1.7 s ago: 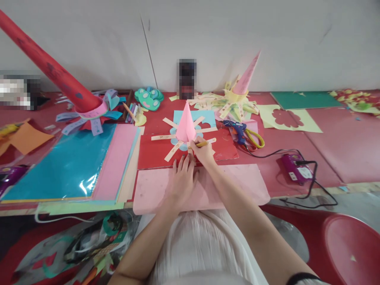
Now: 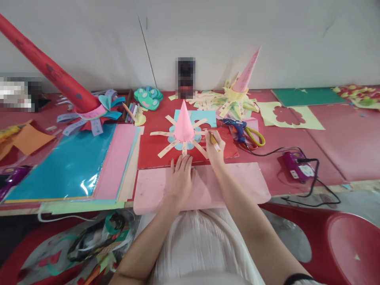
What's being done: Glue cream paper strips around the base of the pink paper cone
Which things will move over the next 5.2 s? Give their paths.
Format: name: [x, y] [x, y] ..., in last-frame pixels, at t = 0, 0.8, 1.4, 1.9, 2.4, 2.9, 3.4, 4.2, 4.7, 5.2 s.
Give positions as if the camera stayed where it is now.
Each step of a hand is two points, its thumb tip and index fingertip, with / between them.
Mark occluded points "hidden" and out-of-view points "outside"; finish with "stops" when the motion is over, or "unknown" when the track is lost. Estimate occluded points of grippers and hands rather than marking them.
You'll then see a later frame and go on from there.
yellow pen: [214, 142] [205, 141] [206, 140] [208, 140] [219, 145] [204, 141] [202, 141] [203, 144] [203, 144] [207, 142]
right hand: [206, 133]/[205, 134] [206, 138]/[206, 137] [209, 133]/[208, 132] [208, 132]/[209, 135] [209, 133]/[202, 133] [192, 138]/[197, 144] [192, 138]/[196, 144] [193, 141]/[201, 149] [192, 142]/[200, 149] [197, 139]/[203, 147]

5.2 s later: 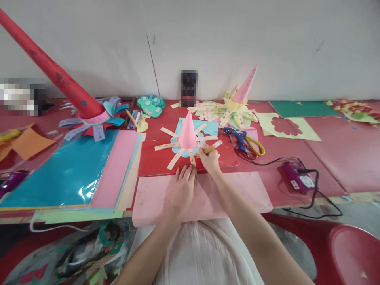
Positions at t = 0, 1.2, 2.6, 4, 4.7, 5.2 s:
pink paper cone with blue base and cream strips: [188, 135] [187, 136] [189, 139] [181, 140] [180, 141] [192, 134]
left hand: [191, 178]/[197, 169] [192, 177]/[193, 165] [193, 175]/[190, 164] [190, 176]/[191, 164] stops
right hand: [199, 146]/[205, 154] [205, 148]/[205, 144] [214, 146]/[213, 141] [199, 147]/[199, 148] [194, 148]/[197, 148] [205, 147]/[203, 143]

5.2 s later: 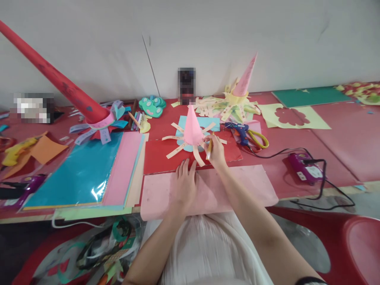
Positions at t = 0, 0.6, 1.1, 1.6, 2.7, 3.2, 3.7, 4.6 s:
yellow pen: [210, 148] [219, 147] [209, 146] [208, 146] [208, 146] [210, 145] [205, 148] [218, 144]
right hand: [207, 144]/[204, 140] [213, 136]/[210, 134] [198, 142]/[203, 149] [198, 143]/[202, 150] [199, 144]/[204, 151] [200, 142]/[206, 151] [196, 147]/[203, 153] [214, 136]/[212, 135]

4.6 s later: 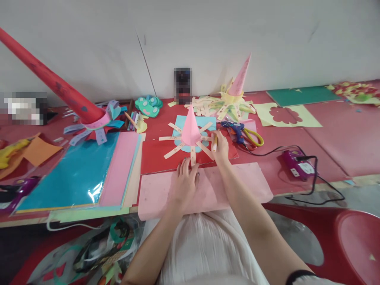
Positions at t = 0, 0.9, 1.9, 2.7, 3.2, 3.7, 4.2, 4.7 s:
yellow pen: [214, 142] hidden [205, 146] [207, 144] [206, 145] [206, 144] [213, 140] [208, 146]

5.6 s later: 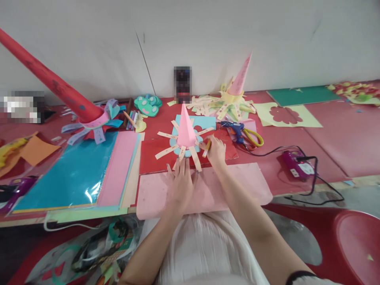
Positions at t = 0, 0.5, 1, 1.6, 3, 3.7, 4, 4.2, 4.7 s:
yellow pen: [208, 146] [210, 145] [206, 147] [202, 147] [201, 148] [218, 143] [212, 146] [209, 148] [209, 144]
left hand: [195, 171]/[190, 158] [194, 172]/[191, 158] [199, 174]/[195, 161] [198, 173]/[195, 162] [196, 173]/[197, 168] [196, 173]/[199, 168] [196, 173]/[196, 164] [190, 170]/[189, 160] [200, 175]/[198, 163]
right hand: [204, 142]/[205, 141] [206, 137]/[206, 138] [193, 141]/[196, 148] [193, 144]/[198, 149] [193, 149]/[200, 153] [209, 134]/[207, 137] [200, 141]/[203, 137] [197, 143]/[200, 141] [208, 137]/[207, 136]

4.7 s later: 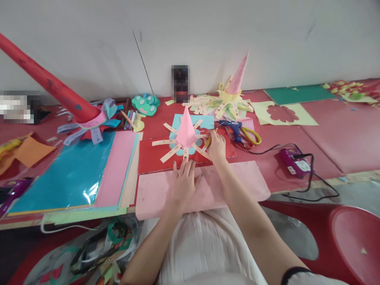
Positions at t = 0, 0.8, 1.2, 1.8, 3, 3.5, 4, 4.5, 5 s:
pink paper cone with blue base and cream strips: [186, 133] [184, 135] [183, 135] [179, 138] [186, 133] stops
yellow pen: [208, 143] [204, 146] [205, 146] [207, 146] [203, 147] [203, 146] [207, 146] [201, 146] [202, 145]
left hand: [199, 174]/[196, 162] [194, 171]/[190, 160] [193, 171]/[189, 160] [193, 171]/[189, 160] [194, 170]/[186, 157] [198, 173]/[193, 160] stops
right hand: [206, 136]/[206, 135] [198, 139]/[202, 139] [199, 139]/[202, 140] [201, 137]/[203, 137] [200, 142]/[201, 141] [202, 140]/[204, 138] [195, 139]/[191, 146] [190, 143]/[196, 149] [191, 143]/[197, 149]

